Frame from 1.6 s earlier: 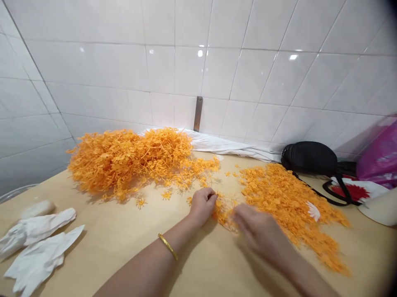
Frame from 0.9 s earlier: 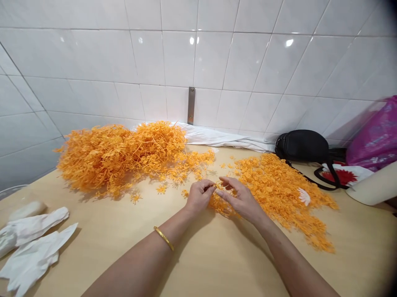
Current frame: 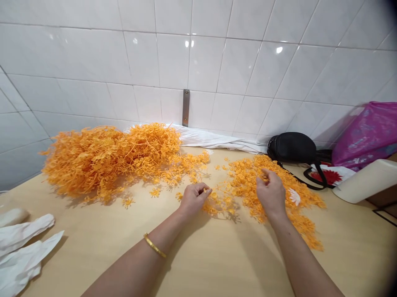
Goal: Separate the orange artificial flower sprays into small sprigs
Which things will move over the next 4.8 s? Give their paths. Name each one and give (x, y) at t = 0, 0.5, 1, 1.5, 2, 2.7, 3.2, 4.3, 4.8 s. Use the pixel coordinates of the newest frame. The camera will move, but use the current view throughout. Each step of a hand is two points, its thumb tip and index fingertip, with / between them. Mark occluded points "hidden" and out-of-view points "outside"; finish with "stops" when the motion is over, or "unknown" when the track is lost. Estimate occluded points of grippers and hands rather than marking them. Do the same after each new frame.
orange artificial flower spray: (218, 204) (210, 199) (217, 200) (217, 205) (218, 209) (219, 204) (220, 203) (209, 209) (209, 211)
left hand: (210, 190)/(210, 196) (211, 188)/(209, 194) (212, 188)/(210, 195) (212, 195)/(216, 190) (210, 200)/(216, 183) (213, 191)/(214, 186) (216, 190)/(212, 194) (212, 192)/(211, 197) (212, 197)/(212, 200)
right hand: (259, 175)/(260, 170) (208, 194)/(211, 193) (227, 184)/(225, 181) (221, 192)/(218, 185) (218, 200)/(217, 179) (219, 193)/(222, 174) (219, 189)/(221, 181) (241, 180)/(242, 179) (363, 262)/(352, 241)

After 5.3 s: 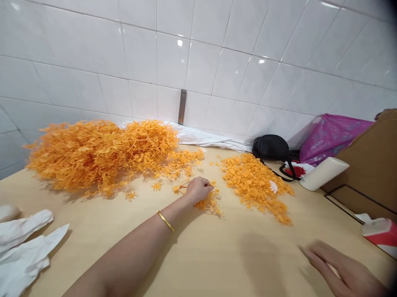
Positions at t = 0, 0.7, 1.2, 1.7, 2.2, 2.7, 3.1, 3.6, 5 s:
orange artificial flower spray: (208, 201) (209, 197) (207, 195) (207, 198) (207, 193) (208, 195) (214, 191) (207, 195) (218, 191)
left hand: (212, 188)/(212, 192) (211, 181)/(208, 187) (208, 179)/(205, 183) (212, 183)/(206, 188) (211, 175)/(206, 183) (212, 175)/(207, 184) (217, 177)/(209, 184) (207, 172)/(203, 181) (219, 195)/(219, 193)
right hand: (291, 235)/(298, 241) (212, 172)/(218, 180) (219, 177)/(218, 177) (235, 170)/(235, 176) (224, 178)/(225, 178) (213, 181)/(209, 182) (220, 176)/(220, 185) (233, 176)/(235, 173) (217, 183)/(221, 188)

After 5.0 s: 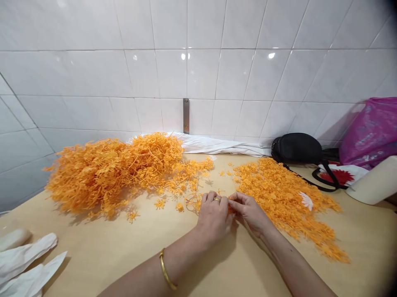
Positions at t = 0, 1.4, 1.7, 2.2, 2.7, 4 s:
orange artificial flower spray: (228, 210) (218, 200) (220, 200) (223, 201) (215, 199) (224, 201)
left hand: (230, 215)/(230, 211) (216, 193)/(217, 200) (218, 193)/(220, 197) (221, 198)/(232, 213) (212, 190)/(211, 190) (215, 183)/(221, 192)
right hand: (226, 200)/(231, 205) (239, 192)/(232, 190) (225, 196)/(223, 201) (236, 190)/(237, 195) (218, 208)/(222, 211) (232, 191)/(233, 200)

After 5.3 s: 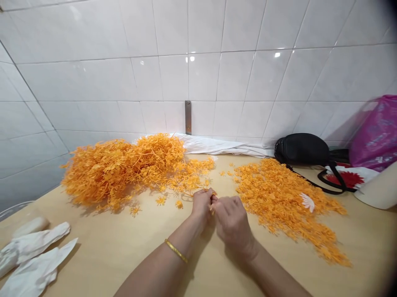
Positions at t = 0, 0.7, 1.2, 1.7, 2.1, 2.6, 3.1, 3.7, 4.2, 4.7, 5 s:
orange artificial flower spray: (213, 200) (223, 202) (221, 197) (219, 197) (218, 203) (219, 193) (216, 188) (223, 200) (224, 201) stops
left hand: (216, 189)/(213, 196) (229, 209)/(227, 211) (217, 195)/(217, 194) unknown
right hand: (215, 209)/(211, 217) (225, 195)/(223, 198) (229, 191)/(231, 202) (225, 198)/(224, 200) (224, 199)/(224, 206) (229, 190)/(229, 198) (237, 187)/(238, 195) (262, 190)/(261, 180) (226, 196)/(228, 195) (238, 187)/(241, 187) (234, 189)/(235, 192)

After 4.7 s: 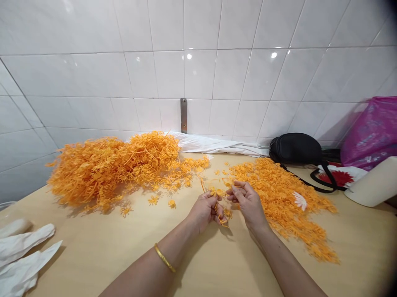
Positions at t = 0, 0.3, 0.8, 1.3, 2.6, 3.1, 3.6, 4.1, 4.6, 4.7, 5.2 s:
orange artificial flower spray: (220, 202) (220, 200) (218, 201) (218, 203) (217, 204) (222, 202) (210, 205) (203, 195) (213, 200) (214, 201) (214, 209)
left hand: (220, 193)/(220, 198) (222, 194)/(221, 199) (224, 196)/(221, 202) (217, 189)/(219, 193) (217, 192)/(216, 197) (220, 189)/(221, 191) (207, 185)/(213, 193) (200, 181)/(205, 187) (212, 184)/(217, 196) (216, 188)/(218, 197) (213, 190)/(211, 193)
right hand: (232, 186)/(235, 185) (228, 188)/(230, 190) (222, 191)/(227, 196) unknown

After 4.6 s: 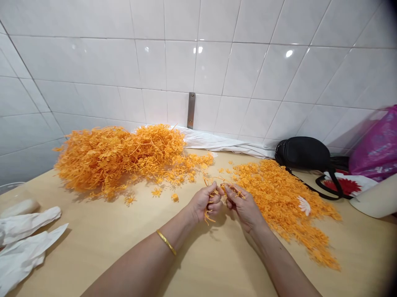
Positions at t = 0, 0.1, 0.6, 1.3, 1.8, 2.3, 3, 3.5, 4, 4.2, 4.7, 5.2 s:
orange artificial flower spray: (217, 198) (218, 198) (217, 207) (218, 208) (220, 209) (204, 220) (215, 224) (215, 205) (207, 240) (205, 237) (192, 255) (203, 259)
left hand: (218, 182)/(221, 194) (221, 186)/(222, 195) (218, 188)/(215, 191) (223, 191)/(219, 195) (230, 191)/(222, 197) (220, 195)/(211, 201) (220, 211)/(220, 208) (214, 198)/(219, 203) (203, 188)/(202, 187) (196, 188)/(197, 189) (190, 192)/(188, 194) (204, 189)/(200, 190)
right hand: (226, 188)/(224, 191) (227, 189)/(226, 193) (225, 198)/(217, 192) (223, 193)/(218, 195) (233, 183)/(233, 193) (270, 166)/(274, 172) (207, 194)/(206, 191) (218, 178)/(216, 177) (212, 190)/(207, 195) (206, 176)/(203, 162) (212, 168)/(211, 165) (217, 241)/(212, 221)

